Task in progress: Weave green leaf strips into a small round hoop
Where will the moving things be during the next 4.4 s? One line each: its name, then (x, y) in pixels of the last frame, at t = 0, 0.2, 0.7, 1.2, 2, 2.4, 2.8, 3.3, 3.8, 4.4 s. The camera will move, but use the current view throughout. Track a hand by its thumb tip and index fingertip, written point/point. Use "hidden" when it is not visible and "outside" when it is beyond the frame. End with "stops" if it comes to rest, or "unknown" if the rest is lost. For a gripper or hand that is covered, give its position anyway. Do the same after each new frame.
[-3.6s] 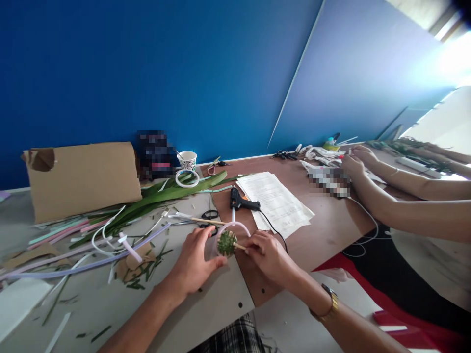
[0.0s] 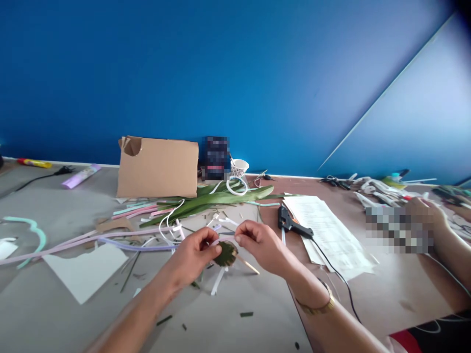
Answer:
woven green leaf disc with pink rim: (225, 254) (224, 252) (223, 249) (221, 246) (220, 245) (217, 242) (218, 246) (218, 251) stops
thin wooden stick: (249, 265) (247, 263) (244, 258) (245, 256) (247, 260) (239, 244) (239, 243) (257, 219) hidden hidden
left hand: (224, 247)/(217, 247) (220, 244)/(216, 246) (219, 240)/(214, 243) (218, 238)/(212, 242) (217, 235)/(211, 242) (213, 233)/(208, 240) (214, 235)/(208, 243) (217, 240)/(210, 247) stops
right hand: (238, 238)/(239, 242) (238, 236)/(239, 240) (237, 239)/(234, 242) (235, 240)/(234, 243) (234, 240)/(231, 241) (237, 238)/(236, 251) (246, 246)/(241, 248) (262, 225)/(257, 231) (238, 237)/(234, 240) (234, 246)/(238, 249)

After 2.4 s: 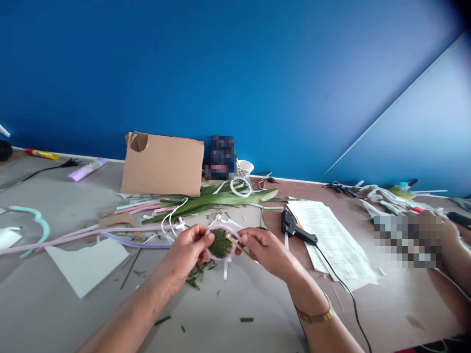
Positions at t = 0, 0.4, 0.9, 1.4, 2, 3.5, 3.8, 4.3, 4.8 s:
woven green leaf disc with pink rim: (220, 243) (221, 248) (221, 253) (221, 254) (221, 253) (220, 245) (228, 238) (245, 220) (247, 218)
thin wooden stick: (242, 246) (242, 245) (261, 222) hidden hidden hidden hidden hidden hidden
left hand: (216, 234)/(210, 241) (217, 236)/(210, 243) (220, 241)/(212, 247) (222, 242)/(213, 248) (222, 241)/(214, 247) (219, 234)/(212, 243) (213, 226)/(213, 233) (234, 257)/(229, 265) (225, 252)/(226, 237)
right hand: (241, 240)/(238, 253) (249, 249)/(243, 251) (266, 228)/(260, 234) (242, 239)/(237, 242) (237, 249)/(241, 252) (230, 242)/(237, 253) (237, 237)/(245, 248) (254, 224)/(257, 234) (257, 223)/(260, 233)

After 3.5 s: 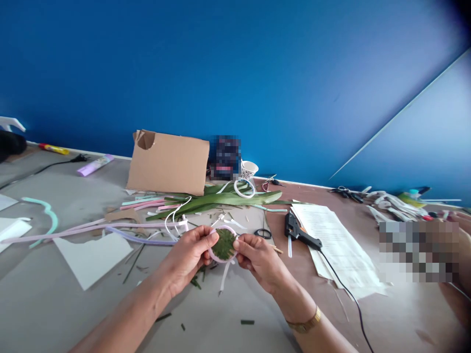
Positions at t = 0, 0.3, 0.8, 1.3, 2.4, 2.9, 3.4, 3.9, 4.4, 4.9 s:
woven green leaf disc with pink rim: (223, 244) (231, 238) (249, 220) (252, 219) (233, 239) (229, 243) (236, 247) (226, 233) (221, 237) (219, 238)
left hand: (223, 233)/(215, 242) (217, 225)/(216, 232) (237, 257)/(231, 265) (228, 251)/(229, 237) (221, 233)/(216, 218) (222, 233)/(217, 235) (221, 241)/(222, 226) (227, 240)/(227, 231) (232, 242)/(228, 238) (230, 242)/(227, 237)
right hand: (233, 241)/(240, 253) (241, 237)/(248, 249) (259, 225)/(261, 235) (261, 224)/(264, 234) (245, 238)/(249, 250) (241, 248)/(246, 263) (252, 251)/(245, 258) (237, 239)/(235, 252) (230, 246)/(233, 261) (234, 247)/(232, 248)

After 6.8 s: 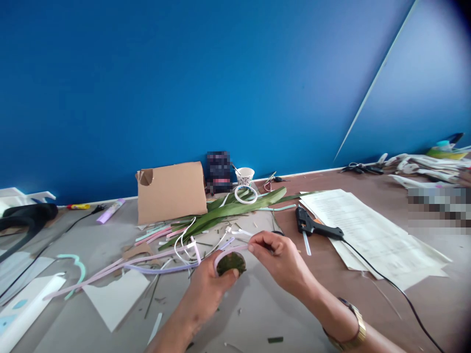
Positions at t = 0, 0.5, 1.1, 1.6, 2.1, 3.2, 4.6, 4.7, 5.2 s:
woven green leaf disc with pink rim: (230, 263) (237, 270) (229, 262) (225, 258) (223, 255) (225, 252) (214, 246) (214, 246) (220, 250)
left hand: (239, 271)/(239, 268) (238, 278)/(239, 278) (235, 269)/(232, 271) (231, 262)/(229, 266) (230, 258)/(230, 257) (232, 255)/(232, 253) (223, 247)/(221, 250) (223, 247)/(222, 249) (228, 252)/(226, 250)
right hand: (252, 246)/(250, 254) (257, 243)/(255, 252) (257, 245)/(258, 256) (252, 250)/(255, 263) (246, 256)/(247, 264) (242, 257)/(242, 260) (236, 254)/(238, 254) (233, 261)/(234, 260) (236, 266)/(233, 259)

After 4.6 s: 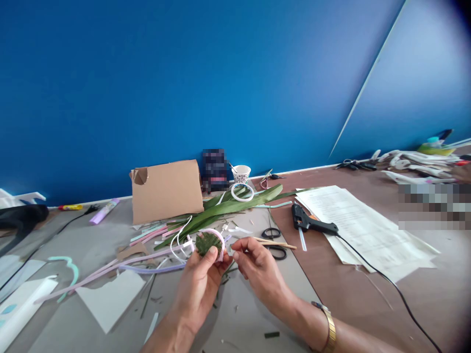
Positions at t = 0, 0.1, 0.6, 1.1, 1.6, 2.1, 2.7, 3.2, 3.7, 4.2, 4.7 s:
woven green leaf disc with pink rim: (210, 244) (209, 244) (216, 248) (217, 249) (219, 250) (230, 267) (232, 264) (229, 274) (232, 279) (228, 257) (227, 255)
left hand: (219, 246)/(217, 248) (219, 245)/(218, 247) (224, 250)/(222, 248) (226, 251)/(226, 248) (226, 252)/(228, 249) (212, 269)/(230, 267) (220, 266)/(233, 264) (217, 272)/(227, 266) (214, 279)/(229, 277) (225, 262)/(228, 260) (228, 261)/(227, 260)
right hand: (232, 252)/(234, 252) (229, 258)/(230, 258) (233, 264)/(229, 257) (233, 262)/(230, 246) (237, 264)/(229, 244) (247, 236)/(241, 239) (243, 251)/(232, 237) (250, 281)/(239, 283) (247, 284)/(233, 284) (240, 257)/(233, 247) (240, 251)/(233, 256)

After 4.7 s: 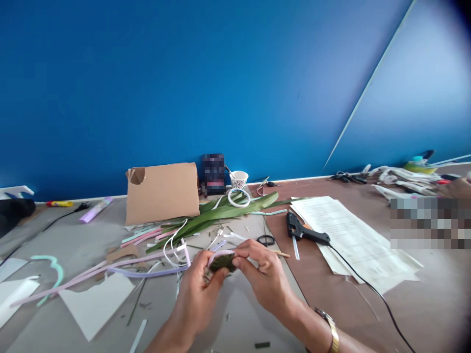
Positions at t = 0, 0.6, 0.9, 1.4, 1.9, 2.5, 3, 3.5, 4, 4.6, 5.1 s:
woven green leaf disc with pink rim: (222, 261) (221, 259) (221, 257) (222, 255) (226, 250) (226, 251) (220, 249) (223, 251) stops
left hand: (222, 267)/(221, 266) (220, 266)/(220, 266) (223, 264)/(220, 261) (224, 262)/(222, 255) (212, 250)/(218, 248) (217, 252)/(220, 251) (218, 251)/(219, 248) (221, 256)/(222, 253) (224, 257)/(226, 254) stops
right hand: (235, 258)/(228, 263) (235, 254)/(233, 255) (239, 249)/(229, 255) (229, 258)/(231, 260) (233, 252)/(234, 256) (233, 254)/(237, 258) (235, 252)/(231, 259) (225, 274)/(218, 262) stops

